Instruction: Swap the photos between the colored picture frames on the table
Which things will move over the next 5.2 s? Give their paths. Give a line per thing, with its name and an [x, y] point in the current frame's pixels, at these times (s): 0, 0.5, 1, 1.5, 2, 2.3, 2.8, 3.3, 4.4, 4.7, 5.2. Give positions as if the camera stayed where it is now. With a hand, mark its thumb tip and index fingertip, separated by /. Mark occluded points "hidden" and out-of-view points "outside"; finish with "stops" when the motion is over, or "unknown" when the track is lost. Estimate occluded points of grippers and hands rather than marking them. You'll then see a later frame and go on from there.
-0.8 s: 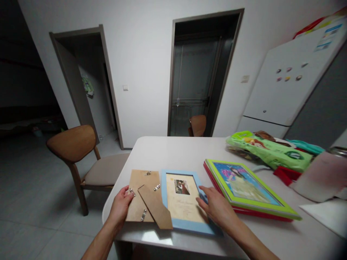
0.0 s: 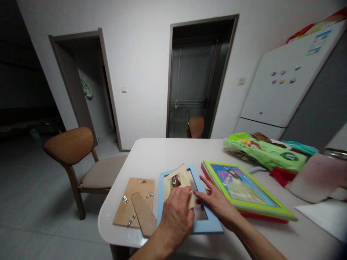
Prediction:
brown backing board with stand: [137, 202] [137, 202] [137, 202] [137, 202] [137, 202] [137, 202] [137, 202] [135, 196] [178, 195] stops
pink portrait photo with cream printed back: [178, 188] [158, 197] [157, 195] [177, 194] [183, 199] [181, 200] [180, 200] [180, 200] hidden hidden hidden
left hand: [189, 208]/[194, 188] [146, 207]/[144, 196] [162, 224]/[161, 197] [163, 194]/[159, 183] [174, 225]/[174, 206] [176, 226]/[174, 207] [131, 233]/[130, 206] [132, 221]/[131, 201] [180, 216]/[177, 205] [176, 215]/[177, 213] [174, 213]/[177, 211]
right hand: [195, 189]/[199, 175] [202, 202]/[198, 192] [167, 195]/[164, 185] [190, 189]/[190, 179] [193, 189]/[189, 185] [190, 193]/[190, 186] [178, 192]/[178, 190] [147, 211]/[141, 198] [191, 209]/[185, 198] [190, 211]/[185, 205] [194, 194]/[191, 194]

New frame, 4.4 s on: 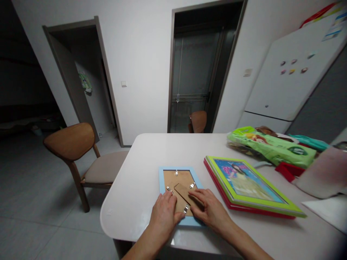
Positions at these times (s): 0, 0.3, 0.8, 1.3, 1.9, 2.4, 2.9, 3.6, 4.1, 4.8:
light blue picture frame: [181, 194] [181, 194] [181, 194] [181, 194] [181, 194] [181, 194] [181, 194] [186, 196] [240, 182] [251, 177]
brown backing board with stand: [180, 191] [180, 191] [180, 193] [180, 193] [180, 193] [180, 193] [180, 193] [183, 194] [212, 175] hidden
left hand: [182, 212]/[179, 201] [178, 211]/[179, 209] [176, 209]/[178, 207] [174, 208]/[178, 209] [172, 209]/[178, 205] [172, 211]/[177, 206] [172, 210]/[179, 206] [184, 229]/[179, 218] [239, 232]/[227, 209] [228, 205]/[228, 187]
right hand: [193, 205]/[187, 193] [193, 206]/[187, 200] [196, 189]/[193, 190] [183, 178]/[180, 177] [176, 170]/[177, 172] [169, 188]/[170, 191] [174, 192]/[173, 194] [209, 200]/[203, 190] [236, 185]/[220, 180] [266, 172]/[258, 170]

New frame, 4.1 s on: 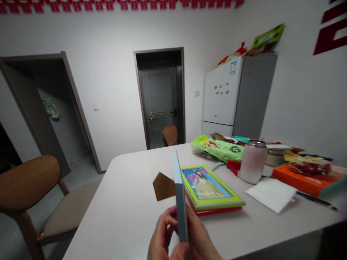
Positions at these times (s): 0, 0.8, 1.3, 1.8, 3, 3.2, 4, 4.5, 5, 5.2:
light blue picture frame: [179, 194] [204, 183] [182, 181] [150, 176] stops
pink portrait photo with cream printed back: hidden [203, 181] [182, 179] [149, 174] stops
lime green picture frame: [205, 185] [205, 185] [185, 200] [148, 191] [131, 194] stops
red picture frame: [209, 212] [209, 212] [189, 208] [153, 198] [147, 198] stops
left hand: [182, 242]/[178, 221] [193, 216]/[191, 197] [170, 207]/[168, 186] [133, 206]/[129, 193] [137, 213]/[133, 207] [135, 213]/[133, 207] [133, 216]/[126, 222] [130, 216]/[124, 222] [129, 219]/[122, 223] [128, 221]/[122, 224]
right hand: [187, 195]/[179, 193] [216, 175]/[212, 174] [194, 181]/[193, 186] unknown

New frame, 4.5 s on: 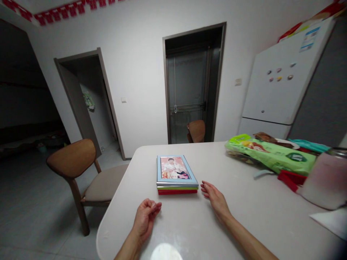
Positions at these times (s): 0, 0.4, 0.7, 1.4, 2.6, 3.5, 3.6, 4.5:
left hand: [157, 205]/[151, 208] [155, 207]/[149, 209] [155, 208]/[149, 209] [158, 210]/[151, 210] [168, 188]/[164, 179] [180, 172]/[177, 174] [176, 173]/[175, 186] [179, 175]/[176, 175]
right hand: [205, 184]/[201, 181] [191, 174]/[191, 176] [187, 175]/[191, 181] [195, 178]/[196, 179] [198, 176]/[194, 177] [181, 171]/[181, 169] [180, 174]/[183, 183] [178, 174]/[177, 171]

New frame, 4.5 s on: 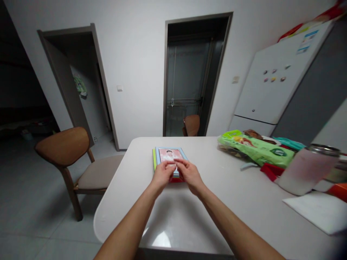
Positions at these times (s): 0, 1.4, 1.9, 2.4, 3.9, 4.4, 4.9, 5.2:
light blue picture frame: [171, 159] [175, 159] [200, 176] [190, 218] [179, 207] stops
brown backing board with stand: hidden hidden [197, 186] [189, 215] [177, 205] stops
left hand: [178, 163]/[175, 163] [171, 177]/[173, 167] [182, 173]/[178, 164] [169, 201]/[166, 187] [165, 212]/[173, 211] [157, 210]/[163, 195] [158, 209]/[160, 192] [159, 211]/[161, 193]
right hand: [177, 162]/[175, 160] [192, 159]/[192, 158] [216, 199]/[214, 178] [184, 256]/[169, 240] [184, 188]/[180, 186] [184, 191]/[181, 189] [184, 228]/[175, 218] [179, 222]/[175, 213]

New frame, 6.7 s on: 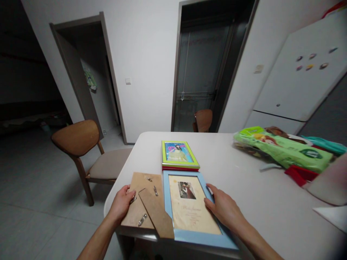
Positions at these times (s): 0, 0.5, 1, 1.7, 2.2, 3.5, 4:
light blue picture frame: [192, 205] [201, 205] [200, 206] stops
pink portrait photo with cream printed back: [191, 203] [200, 203] [175, 193] [173, 202] [177, 186] [195, 206] [198, 206]
left hand: [137, 191]/[138, 188] [165, 194]/[161, 179] [173, 190]/[171, 169] [156, 210]/[158, 192] [173, 195]/[170, 179] [188, 242]/[187, 211] [137, 228]/[140, 207]
right hand: [208, 198]/[207, 185] [217, 193]/[218, 178] [216, 195]/[216, 179] [204, 193]/[204, 184] [189, 182]/[187, 174] [203, 191]/[199, 180] [152, 225]/[146, 202]

